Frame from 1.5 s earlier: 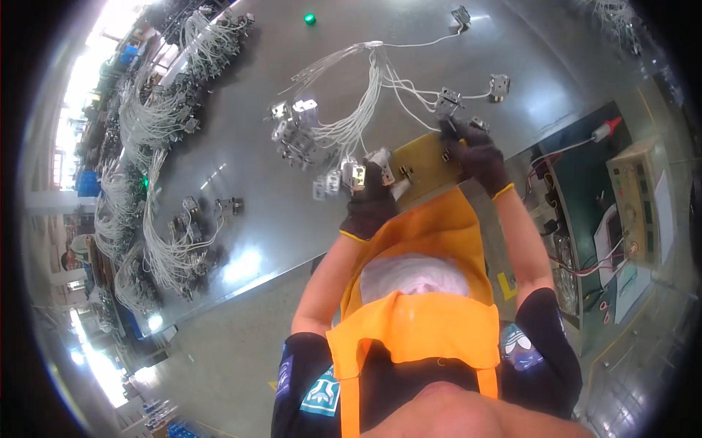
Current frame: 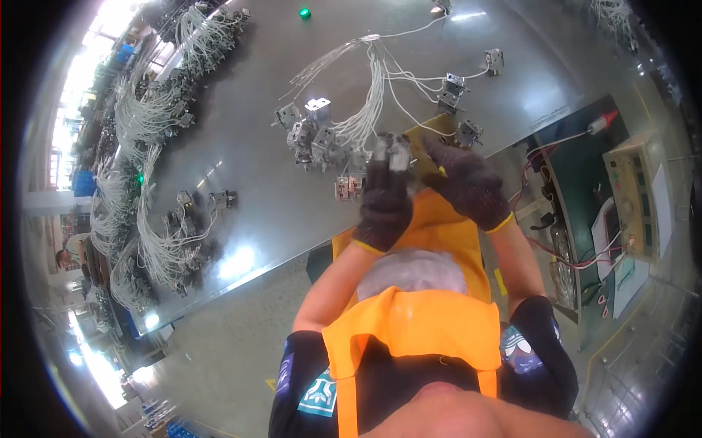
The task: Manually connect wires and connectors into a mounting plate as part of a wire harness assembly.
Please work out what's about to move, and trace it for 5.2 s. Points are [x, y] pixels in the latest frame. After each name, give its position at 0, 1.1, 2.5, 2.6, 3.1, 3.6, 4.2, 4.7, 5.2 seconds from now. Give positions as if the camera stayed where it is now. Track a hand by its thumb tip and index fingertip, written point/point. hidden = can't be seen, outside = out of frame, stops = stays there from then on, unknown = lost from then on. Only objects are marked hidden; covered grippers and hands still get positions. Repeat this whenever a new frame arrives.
tied bundle of white wires with metal connectors: [373, 104] [391, 101] [389, 104] [389, 105] [392, 103] [393, 95] [383, 90] [384, 87] [382, 83]
left hand: [405, 176]/[402, 146] [395, 173]/[385, 148] [425, 165]/[412, 138] [423, 166]/[411, 139] [427, 159]/[413, 139] [383, 165]/[373, 132] [411, 163]/[393, 136] [421, 161]/[409, 137] [409, 172]/[396, 140]
right hand: [425, 177]/[424, 155] [442, 148]/[442, 120] [433, 176]/[428, 163] [431, 174]/[428, 156] [431, 169]/[431, 163] [411, 178]/[405, 161] [429, 152]/[421, 137] [431, 171]/[424, 160] [423, 183]/[417, 165]

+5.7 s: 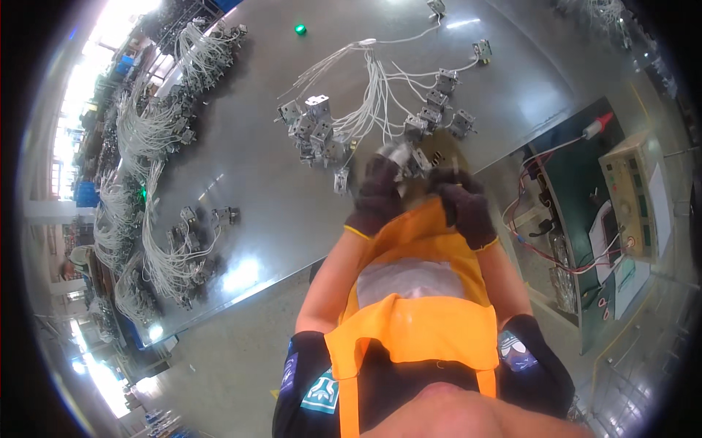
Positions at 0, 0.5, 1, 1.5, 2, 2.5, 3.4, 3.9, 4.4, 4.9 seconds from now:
small thin metal tool: hidden hidden hidden hidden hidden [430, 168] [426, 165] [430, 161] [434, 157] [438, 154]
left hand: [413, 181]/[406, 150] [411, 181]/[395, 150] [422, 179]/[408, 153] [384, 204]/[374, 174] [390, 182]/[380, 152] [419, 175]/[394, 151] [407, 183]/[392, 154] [397, 150]/[387, 125] [411, 162]/[393, 133] [403, 188]/[388, 163]
right hand: [436, 189]/[429, 177] [448, 163]/[440, 151] [428, 188]/[424, 177] [403, 214]/[392, 192] [429, 169]/[426, 150] [433, 188]/[427, 167] [425, 190]/[420, 175] [421, 176]/[422, 151] [416, 170]/[415, 142] [436, 167]/[428, 157]

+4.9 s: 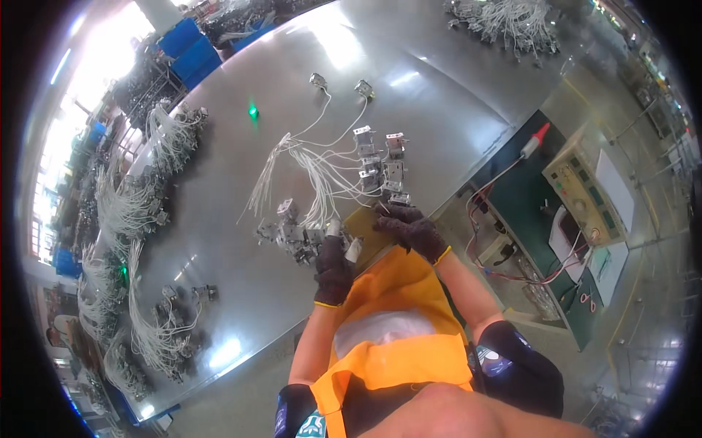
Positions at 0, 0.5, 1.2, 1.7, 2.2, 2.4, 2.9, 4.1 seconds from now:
tied bundle of white wires with metal connectors: [327, 181] [322, 174] [319, 169] [321, 173] [328, 171] [328, 176] [321, 175] [329, 158]
left hand: [358, 244]/[340, 225] [371, 230]/[355, 211] [330, 242]/[324, 215] [357, 224]/[332, 198] [352, 238]/[337, 213] [367, 230]/[347, 209] [370, 235]/[360, 220] [350, 209]/[323, 187]
right hand: [383, 220]/[376, 212] [371, 237]/[368, 227] [355, 269]/[346, 251] [352, 230]/[345, 216] [380, 214]/[375, 200] [382, 226]/[373, 209] [377, 239]/[374, 228] [359, 229]/[355, 211]

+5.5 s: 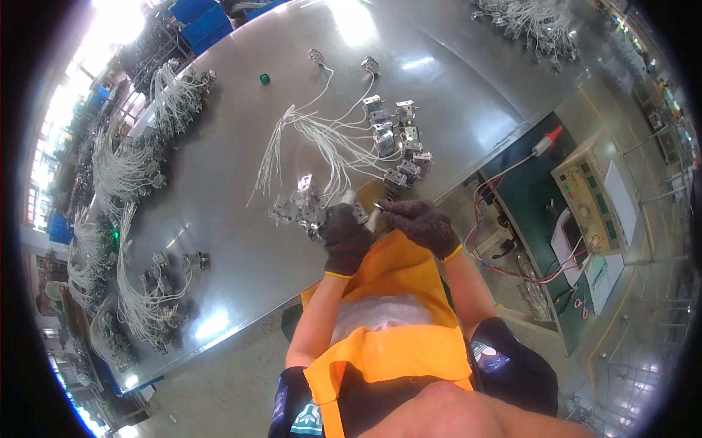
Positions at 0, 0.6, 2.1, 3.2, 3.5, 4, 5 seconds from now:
small thin metal tool: [380, 206] hidden hidden [386, 183] hidden hidden hidden
left hand: [371, 214]/[348, 197] [374, 211]/[363, 195] [353, 213]/[345, 185] [357, 216]/[347, 198] [372, 211]/[350, 194] [375, 213]/[363, 196] [358, 174]/[339, 147]
right hand: [384, 213]/[375, 198] [379, 220]/[378, 213] [336, 199]/[333, 171] [375, 198]/[371, 178] [384, 211]/[377, 190] [382, 223]/[378, 218] [354, 214]/[362, 183]

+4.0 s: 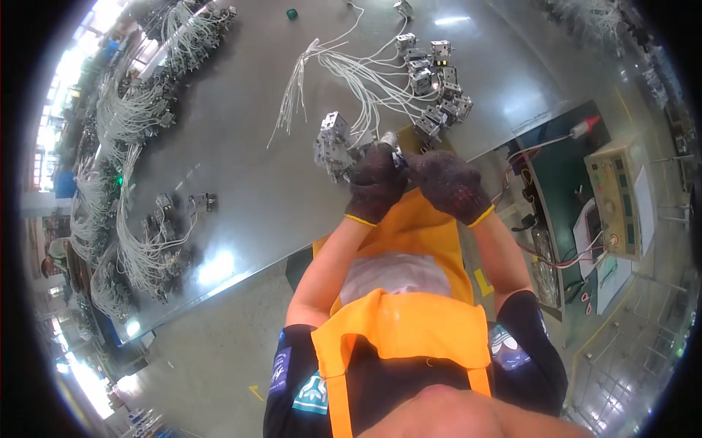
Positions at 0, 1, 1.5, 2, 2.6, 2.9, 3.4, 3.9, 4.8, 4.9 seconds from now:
left hand: [406, 160]/[396, 140] [395, 115]/[376, 84] [370, 164]/[364, 137] [399, 163]/[384, 138] [401, 158]/[390, 140] [368, 185]/[373, 148] [379, 163]/[383, 129] [376, 161]/[352, 135] [398, 160]/[376, 140] [399, 161]/[378, 142]
right hand: [414, 172]/[410, 166] [383, 158]/[395, 126] [424, 149]/[423, 126] [419, 159]/[412, 144] [407, 173]/[401, 164] [397, 187]/[392, 161] [394, 156]/[390, 134] [389, 168]/[383, 154] [403, 148]/[398, 132] [406, 147]/[401, 131]

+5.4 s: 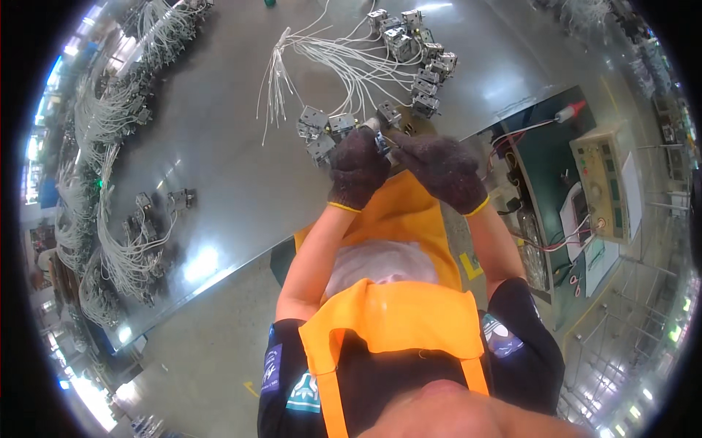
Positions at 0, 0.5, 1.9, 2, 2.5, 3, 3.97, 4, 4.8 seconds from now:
tied bundle of white wires with metal connectors: [349, 66] [347, 63] [349, 68] [350, 69] [346, 71] [342, 70] [343, 70] [343, 70] [329, 72]
small thin metal tool: [388, 140] hidden [433, 103] [419, 117] [400, 136] hidden hidden hidden hidden
left hand: [395, 149]/[378, 127] [384, 157]/[377, 122] [356, 151]/[353, 127] [369, 149]/[357, 125] [382, 148]/[363, 126] [387, 152]/[375, 131] [379, 131]/[378, 95] [381, 122]/[380, 89] [295, 102]/[291, 90]
right hand: [398, 155]/[395, 139] [398, 163]/[392, 145] [424, 117]/[420, 102] [416, 131]/[408, 108] [406, 150]/[397, 129] [396, 158]/[392, 148] [385, 188]/[368, 176] [373, 190]/[357, 177] [346, 127]/[344, 105]

